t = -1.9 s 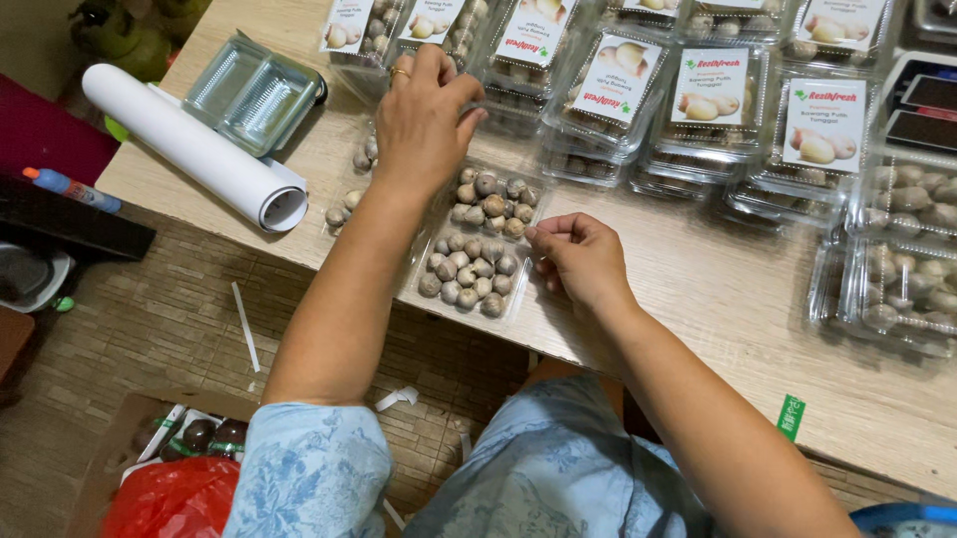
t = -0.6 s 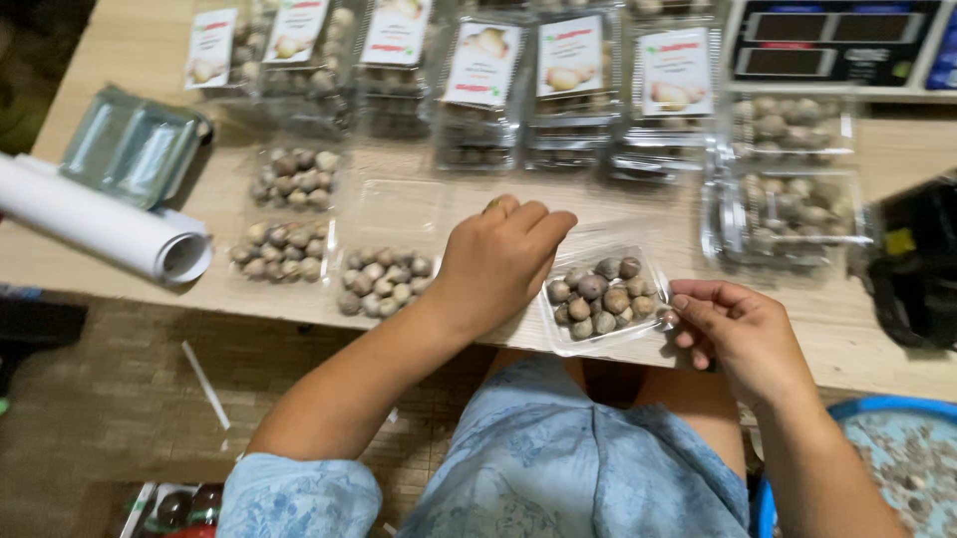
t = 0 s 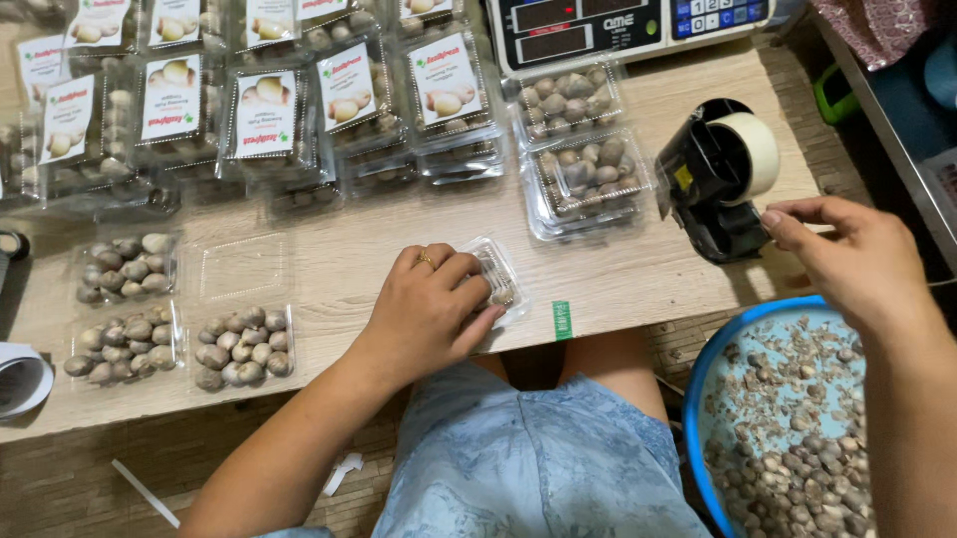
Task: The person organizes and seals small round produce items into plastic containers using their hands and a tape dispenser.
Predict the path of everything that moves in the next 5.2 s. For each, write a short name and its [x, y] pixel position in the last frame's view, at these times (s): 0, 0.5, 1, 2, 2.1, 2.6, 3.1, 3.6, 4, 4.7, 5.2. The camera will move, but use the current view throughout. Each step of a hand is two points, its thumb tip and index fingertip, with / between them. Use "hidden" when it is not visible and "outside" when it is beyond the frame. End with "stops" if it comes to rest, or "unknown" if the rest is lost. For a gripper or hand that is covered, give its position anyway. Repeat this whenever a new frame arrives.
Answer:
clear plastic clamshell of garlic: [487, 284] [481, 292] [483, 291] [480, 290] [478, 290] [487, 295] [495, 298] [496, 298] [492, 296] [468, 211] [465, 211]
left hand: [499, 309]/[473, 300] [475, 311]/[475, 304] [474, 315]/[473, 303] [488, 353]/[504, 293] [487, 353]/[504, 299] [486, 351]/[505, 297] [489, 362]/[506, 297] [488, 362]/[505, 296] [484, 365]/[504, 296] [423, 275]/[416, 226] [155, 365]/[159, 369]
right hand: [766, 219]/[772, 216] [789, 200]/[800, 221] [792, 225]/[794, 226] unknown

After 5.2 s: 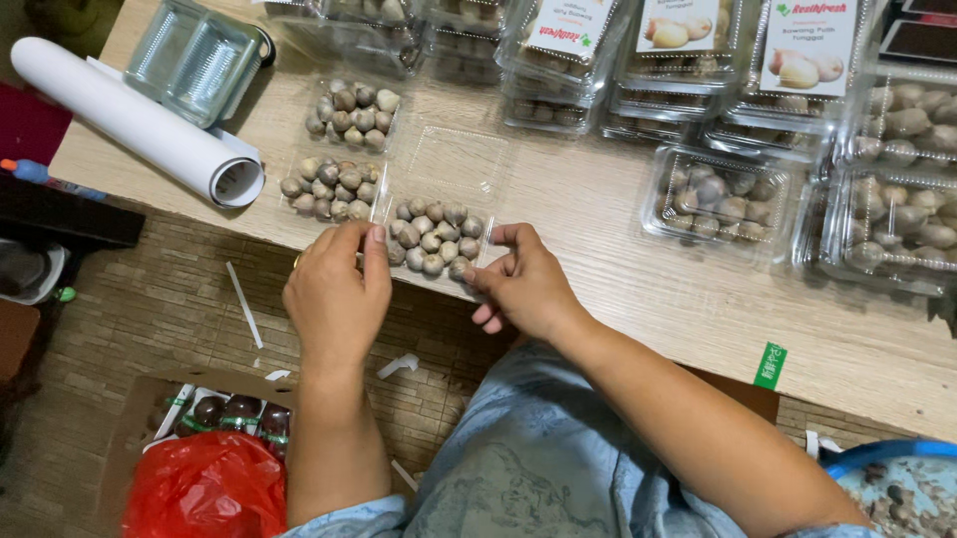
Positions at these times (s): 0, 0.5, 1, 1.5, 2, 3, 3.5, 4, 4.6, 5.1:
clear plastic clamshell of garlic: [435, 236] [572, 291] [601, 296] [605, 287] [614, 281] [645, 275] stops
left hand: [381, 230]/[376, 234] [488, 214]/[472, 186] [530, 262]/[531, 201] [634, 364]/[640, 310] [635, 357]/[640, 309] [932, 352]/outside outside outside outside [633, 133]/[625, 80]
right hand: [469, 273]/[492, 244] [637, 282]/[638, 254] outside outside outside outside outside outside outside [836, 436]/[954, 383]

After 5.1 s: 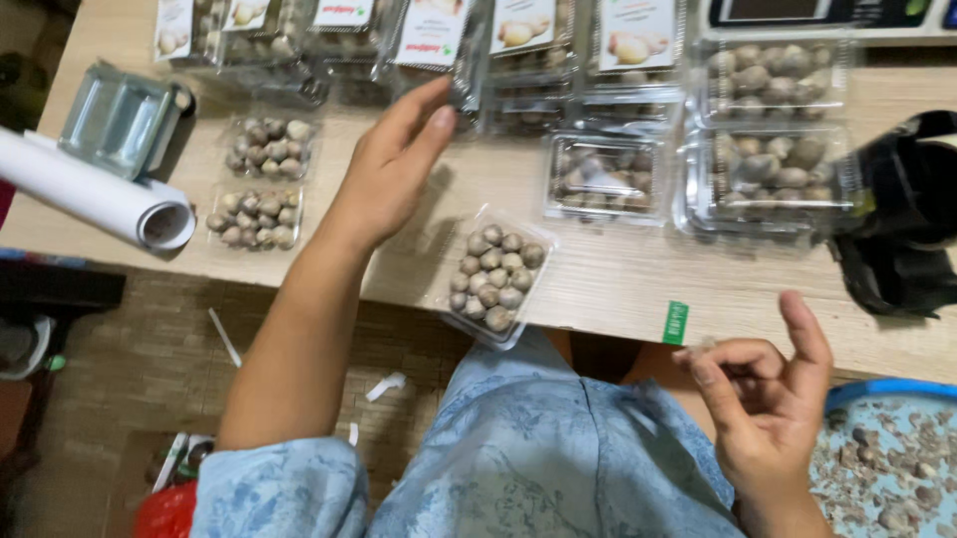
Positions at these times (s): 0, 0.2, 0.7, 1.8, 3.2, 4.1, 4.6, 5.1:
clear plastic clamshell of garlic: [495, 276] [485, 276] [497, 262] [601, 305] [604, 299] [601, 293] [593, 287] [618, 160]
left hand: [446, 115]/[449, 71] [335, 168]/[382, 166] [517, 308]/[514, 240] [554, 370]/[624, 313] [560, 350]/[628, 313] [557, 357]/[627, 313] [544, 341]/[619, 301] [561, 215]/[568, 113]
right hand: [704, 368]/[791, 300] [626, 348]/[683, 262] [573, 319]/[638, 234] [666, 322]/[806, 299] [607, 356]/[631, 372] [607, 345]/[592, 342] [598, 332]/[593, 333] [613, 198]/[612, 209]

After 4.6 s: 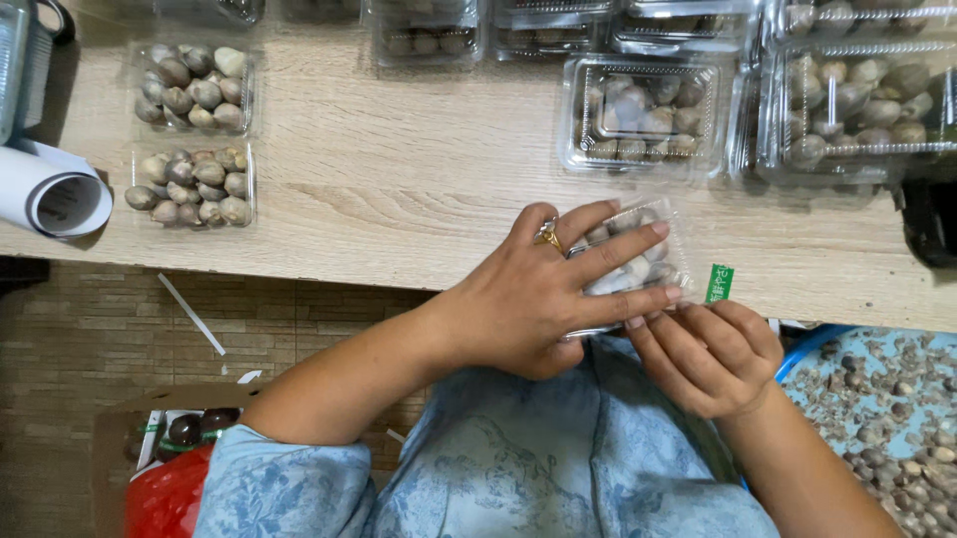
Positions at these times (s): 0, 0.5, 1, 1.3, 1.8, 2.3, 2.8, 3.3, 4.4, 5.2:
clear plastic clamshell of garlic: [625, 262] [667, 105] [661, 112] [650, 126] stops
clear plastic clamshell of garlic: [191, 87] [191, 87] [191, 87] [191, 87] [207, 98] [197, 94] [194, 82] [442, 242] [455, 228] [483, 236]
left hand: [573, 328]/[674, 289] [590, 178]/[614, 45] [579, 179]/[558, 93] [486, 182]/[478, 105] [120, 81]/[116, 80] [131, 86]/[131, 72] [123, 79]/[115, 56] [386, 281]/[348, 212] [372, 206]/[371, 171] [501, 318]/[506, 271]
right hand: [642, 322]/[636, 323] [674, 164]/[670, 177] [668, 174]/[667, 181] [626, 207]/[635, 207] [280, 143]/[280, 126] [242, 101]/[268, 84] [248, 92]/[262, 82] [502, 232]/[507, 209] [396, 280]/[389, 268] outside

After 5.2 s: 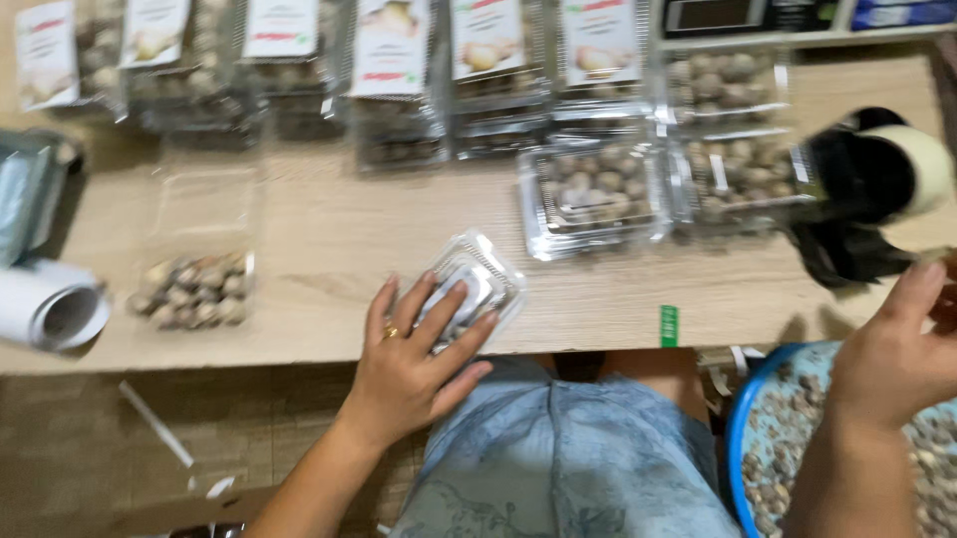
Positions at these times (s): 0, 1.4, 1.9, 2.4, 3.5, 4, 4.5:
clear plastic clamshell of garlic: [468, 291] [495, 267] [489, 271] [485, 280] [483, 278] [482, 276] [489, 279]
left hand: [493, 362]/[494, 318] [519, 331]/[518, 293] [515, 336]/[522, 298] [515, 342]/[519, 298] [530, 370]/[531, 369] [522, 363]/[529, 362] [517, 324]/[497, 258]
right hand: [924, 264]/[928, 251] [930, 255]/[935, 271] unknown

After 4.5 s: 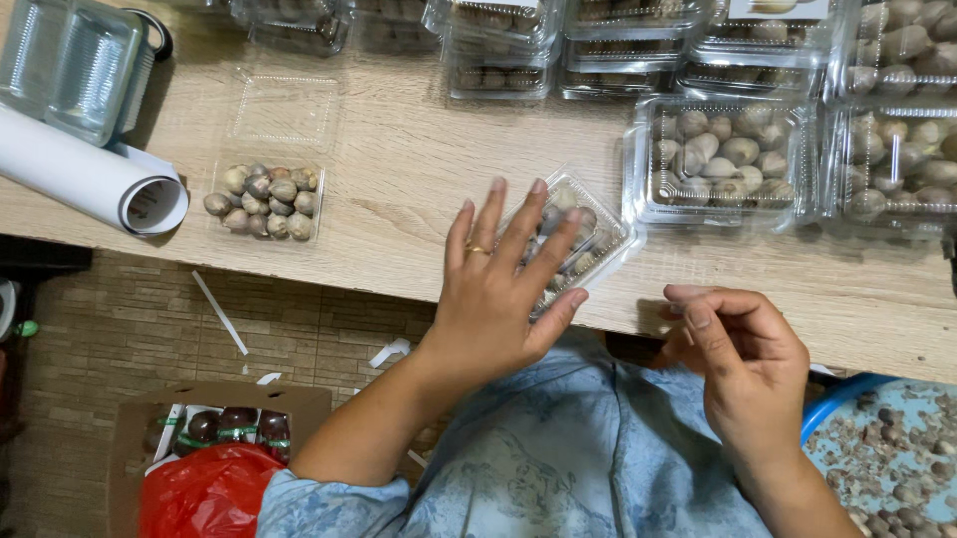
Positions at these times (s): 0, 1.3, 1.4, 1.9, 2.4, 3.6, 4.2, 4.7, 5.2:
clear plastic clamshell of garlic: [565, 239] [553, 249] [555, 250] [553, 249] [554, 249] [547, 147] stops
clear plastic clamshell of garlic: [265, 199] [265, 199] [265, 199] [265, 199] [265, 199] [256, 198] [349, 239] [437, 255] [437, 255]
left hand: [585, 293]/[580, 218] [557, 320]/[580, 258] [558, 317]/[580, 259] [556, 314]/[576, 258] [558, 319]/[575, 258] [219, 227]/[194, 189] [255, 216]/[237, 201] [344, 221]/[249, 173] outside
right hand: [697, 309]/[691, 311] [591, 309]/[590, 325] [586, 306]/[588, 324] [563, 303]/[578, 332] [573, 310]/[581, 304] [367, 266]/[364, 256] [420, 262]/[416, 253] outside outside

